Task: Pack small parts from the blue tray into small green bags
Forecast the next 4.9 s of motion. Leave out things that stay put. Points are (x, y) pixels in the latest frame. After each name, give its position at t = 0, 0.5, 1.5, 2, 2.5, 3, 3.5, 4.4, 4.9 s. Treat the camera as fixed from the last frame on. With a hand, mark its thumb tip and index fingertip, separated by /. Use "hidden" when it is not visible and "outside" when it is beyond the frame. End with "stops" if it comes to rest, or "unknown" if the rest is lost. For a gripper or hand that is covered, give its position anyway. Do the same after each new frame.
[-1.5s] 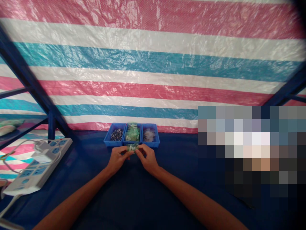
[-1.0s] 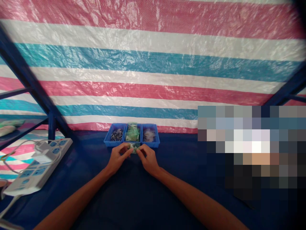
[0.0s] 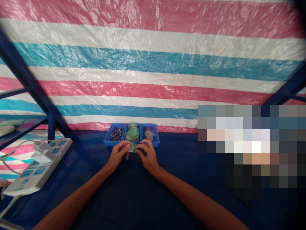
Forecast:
right hand: (138, 150)/(136, 148) (139, 148)/(138, 149) (139, 149)/(139, 150) (143, 147)/(141, 141) (138, 150)/(136, 148) (137, 151)/(135, 152) (136, 152)/(135, 143) (140, 149)/(136, 143) (139, 148)/(137, 152)

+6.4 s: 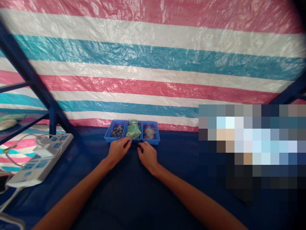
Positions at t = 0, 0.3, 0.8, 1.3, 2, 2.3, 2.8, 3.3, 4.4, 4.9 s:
left hand: (131, 143)/(133, 140) (132, 146)/(133, 143) (132, 147)/(134, 144) (131, 147)/(132, 146) (131, 147)/(129, 146) (131, 147)/(130, 147) (132, 147)/(130, 147) (132, 146)/(130, 146) (130, 145)/(132, 142) (131, 145)/(132, 143)

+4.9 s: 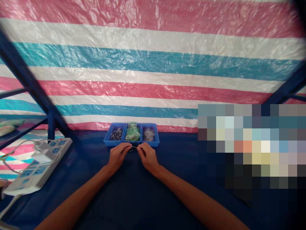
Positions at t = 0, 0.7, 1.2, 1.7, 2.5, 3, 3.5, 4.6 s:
right hand: (139, 149)/(137, 151) (139, 149)/(137, 150) (140, 148)/(137, 150) (139, 149)/(136, 150) (139, 148)/(136, 143) (138, 149)/(135, 143) (139, 148)/(138, 149) (141, 147)/(139, 148)

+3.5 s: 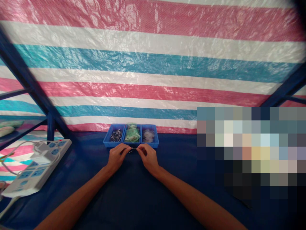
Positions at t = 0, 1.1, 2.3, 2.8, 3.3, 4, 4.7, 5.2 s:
left hand: (130, 149)/(131, 150) (130, 151)/(133, 147) (128, 148)/(130, 144) (128, 150)/(131, 146) (131, 151)/(132, 149) (131, 152)/(131, 149) stops

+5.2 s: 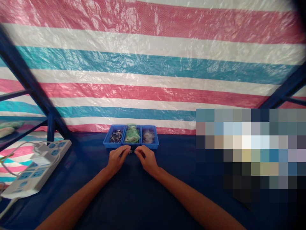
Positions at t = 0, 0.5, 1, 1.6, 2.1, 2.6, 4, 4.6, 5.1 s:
left hand: (128, 150)/(130, 148) (131, 152)/(133, 150) (130, 151)/(132, 152) (130, 152)/(131, 155) (129, 152)/(131, 157) (130, 151)/(132, 150) stops
right hand: (137, 152)/(135, 153) (138, 150)/(137, 154) (134, 155)/(132, 154) (135, 154)/(134, 159) (135, 155)/(137, 162) (138, 152)/(138, 160) (139, 151)/(137, 154) (138, 151)/(137, 153) (138, 151)/(137, 150)

